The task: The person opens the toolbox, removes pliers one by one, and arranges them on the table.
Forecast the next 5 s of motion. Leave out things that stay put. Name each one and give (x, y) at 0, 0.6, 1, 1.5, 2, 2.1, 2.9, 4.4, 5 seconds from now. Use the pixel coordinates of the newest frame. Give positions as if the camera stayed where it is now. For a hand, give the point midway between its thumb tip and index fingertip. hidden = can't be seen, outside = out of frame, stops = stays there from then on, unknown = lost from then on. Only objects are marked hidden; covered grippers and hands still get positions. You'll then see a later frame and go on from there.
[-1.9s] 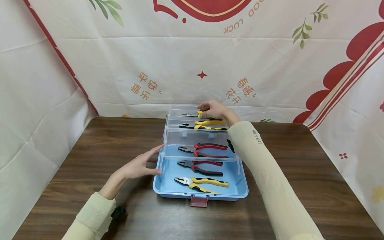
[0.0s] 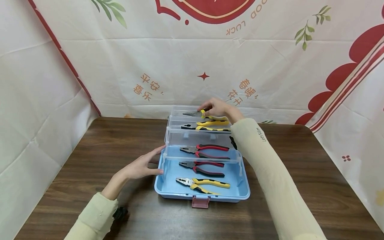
yellow and black needle-nose pliers: (204, 115) (208, 105) (214, 98) (224, 93) (239, 93) (241, 93) (256, 110) (253, 155) (252, 162)
right hand: (206, 112) (212, 103) (218, 95) (228, 90) (244, 87) (246, 88) (263, 104) (258, 149) (259, 159)

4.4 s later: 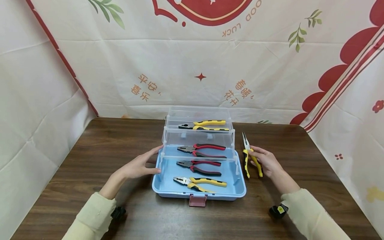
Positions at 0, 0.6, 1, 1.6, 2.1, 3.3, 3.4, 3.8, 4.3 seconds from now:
yellow and black needle-nose pliers: (249, 153) (249, 161) (248, 162) (249, 162) (249, 162) (245, 167) stops
right hand: (254, 148) (254, 158) (255, 159) (257, 160) (257, 160) (265, 145) (264, 142) (259, 129) (246, 115)

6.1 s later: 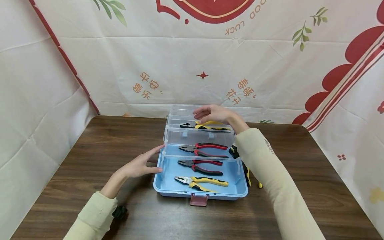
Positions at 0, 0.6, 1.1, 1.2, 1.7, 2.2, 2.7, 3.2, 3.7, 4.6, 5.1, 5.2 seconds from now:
yellow and black combination pliers: (201, 125) (201, 125) (201, 126) (201, 126) (201, 126) (201, 126) (202, 126) (201, 126) (203, 125) (215, 107) (230, 105) (234, 105)
right hand: (202, 118) (199, 122) (201, 122) (201, 121) (200, 122) (200, 124) (200, 125) (200, 125) (200, 122) (214, 101) (230, 96) (235, 96)

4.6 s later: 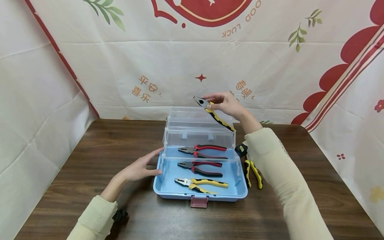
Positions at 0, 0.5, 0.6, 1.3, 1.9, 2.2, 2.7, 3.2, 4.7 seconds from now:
yellow and black combination pliers: (212, 109) (227, 106) (231, 106) (253, 117) (261, 131) (264, 139) (265, 150) (264, 156) (263, 164)
right hand: (212, 102) (228, 98) (232, 97) (255, 106) (265, 119) (268, 129) (269, 139) (269, 147) (267, 156)

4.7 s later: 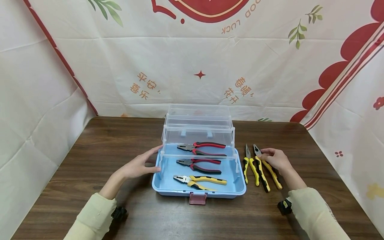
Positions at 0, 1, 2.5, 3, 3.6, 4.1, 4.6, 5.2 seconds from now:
right hand: (266, 154) (272, 135) (211, 129) (204, 134) (200, 140) (198, 142) (197, 143) (197, 150)

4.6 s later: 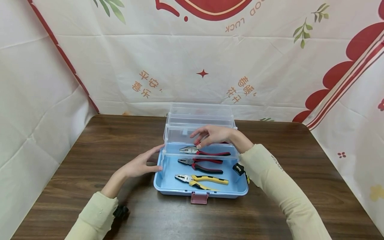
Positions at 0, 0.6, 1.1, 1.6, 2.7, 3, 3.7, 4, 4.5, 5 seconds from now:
red and black combination pliers: (201, 149) (201, 149) (201, 149) (202, 148) (208, 131) (213, 132) (230, 128) (236, 127) (246, 128) (257, 133)
right hand: (199, 143) (199, 150) (200, 151) (200, 149) (207, 130) (213, 129) (230, 124) (237, 123) (248, 123) (259, 127)

